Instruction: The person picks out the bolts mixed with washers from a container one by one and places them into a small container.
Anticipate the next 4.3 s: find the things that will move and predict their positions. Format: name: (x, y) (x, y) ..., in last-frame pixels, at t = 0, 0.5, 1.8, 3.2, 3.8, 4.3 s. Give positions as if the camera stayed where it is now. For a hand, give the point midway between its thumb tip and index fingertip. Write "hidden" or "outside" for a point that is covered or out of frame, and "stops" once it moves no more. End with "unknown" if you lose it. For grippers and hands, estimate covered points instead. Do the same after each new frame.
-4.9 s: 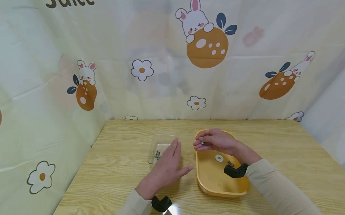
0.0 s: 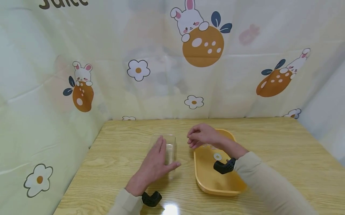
left hand: (178, 149) (188, 150) (210, 160) (210, 160) unknown
right hand: (193, 137) (207, 136) (227, 149) unknown

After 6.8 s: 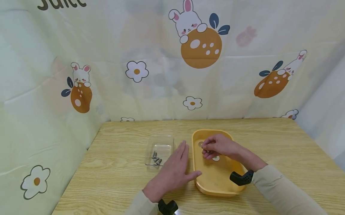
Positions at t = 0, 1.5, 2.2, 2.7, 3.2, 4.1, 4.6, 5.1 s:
small metal bolt: (206, 152) (188, 147) (176, 148) (168, 149) hidden hidden (162, 158) (162, 158)
right hand: (207, 146) (189, 143) (177, 143) (169, 145) (168, 147) (168, 151) (169, 147) (171, 142)

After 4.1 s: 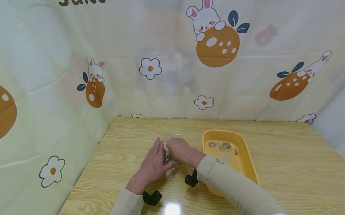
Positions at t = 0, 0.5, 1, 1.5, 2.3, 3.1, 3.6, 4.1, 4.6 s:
right hand: (178, 150) (179, 145) (182, 141) (195, 139) (221, 137) (233, 145) (232, 148) (230, 152) (230, 152)

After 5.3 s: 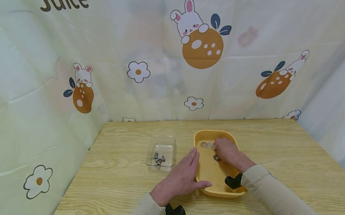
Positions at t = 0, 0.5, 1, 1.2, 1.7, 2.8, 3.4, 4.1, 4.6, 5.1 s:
small metal bolt: hidden hidden hidden hidden hidden (215, 149) (210, 146) (193, 146) (174, 149) hidden
right hand: (221, 149) (222, 147) (222, 148) (222, 148) (222, 142) (217, 146) (210, 141) (194, 142) (176, 146) (170, 147)

